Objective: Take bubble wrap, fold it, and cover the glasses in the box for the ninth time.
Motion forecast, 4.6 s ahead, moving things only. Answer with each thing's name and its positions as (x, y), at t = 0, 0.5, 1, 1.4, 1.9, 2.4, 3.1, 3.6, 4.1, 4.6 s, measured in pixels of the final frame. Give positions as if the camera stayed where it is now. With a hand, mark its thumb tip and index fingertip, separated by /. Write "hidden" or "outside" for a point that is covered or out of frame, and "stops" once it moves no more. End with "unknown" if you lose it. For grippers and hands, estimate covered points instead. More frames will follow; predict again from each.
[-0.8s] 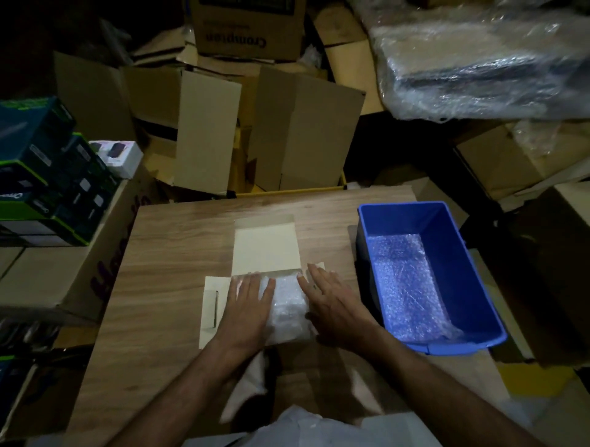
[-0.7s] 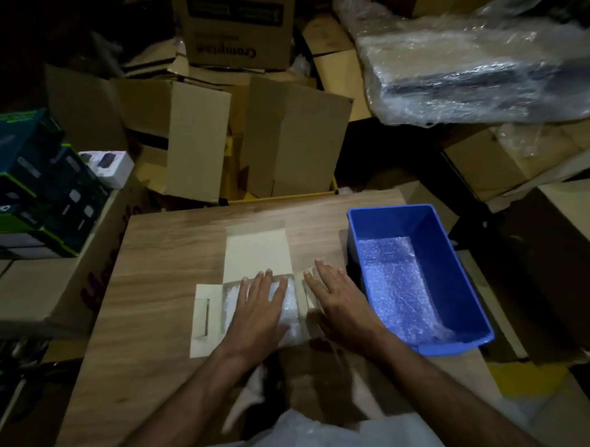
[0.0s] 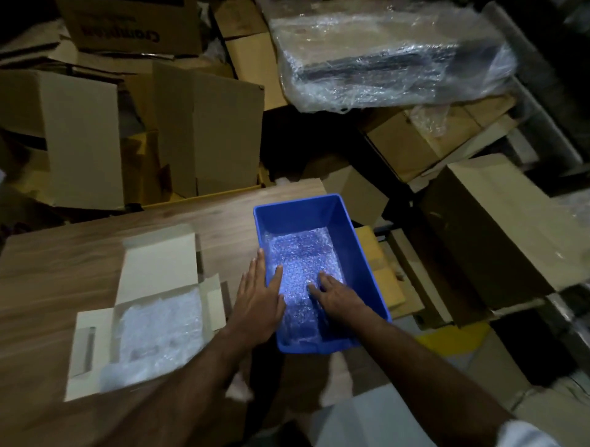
bubble wrap sheet: (302, 277) (304, 274) (302, 278) (207, 307) (110, 329) (119, 351) (108, 352) (118, 343) (144, 339) (134, 341)
left hand: (281, 299)/(277, 267) (279, 296)/(279, 261) (307, 315)/(285, 250) (196, 281)/(209, 251) (86, 287)/(109, 293) (76, 314)/(93, 316) (76, 332)/(82, 328) (87, 335)/(54, 299) (129, 356)/(115, 317) (119, 363)/(112, 316)
right hand: (320, 301)/(311, 279) (319, 302)/(318, 300) (316, 265)/(315, 246) (249, 287)/(253, 279) (159, 250)/(138, 272) (157, 303)/(189, 266) (157, 320)/(177, 324) (153, 310)/(178, 279) (178, 316)/(179, 301) (175, 333)/(168, 316)

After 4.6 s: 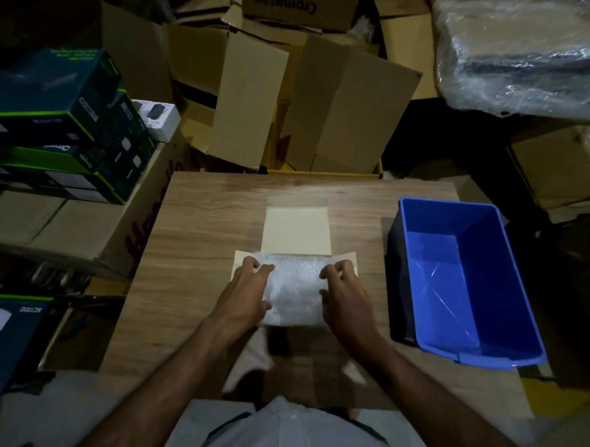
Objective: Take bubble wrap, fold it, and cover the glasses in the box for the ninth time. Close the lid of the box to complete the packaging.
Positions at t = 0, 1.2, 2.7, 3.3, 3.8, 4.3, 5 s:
left hand: (274, 304)/(271, 263) (285, 292)/(279, 260) (293, 305)/(286, 261) (262, 288)/(264, 255) (284, 297)/(280, 274) (282, 265)/(283, 238) (275, 219)/(278, 193)
right hand: (321, 294)/(321, 278) (319, 291)/(313, 256) (305, 299)/(315, 257) (319, 299)/(332, 262) (304, 299)/(310, 274) (304, 269)/(309, 244) (309, 233)/(320, 195)

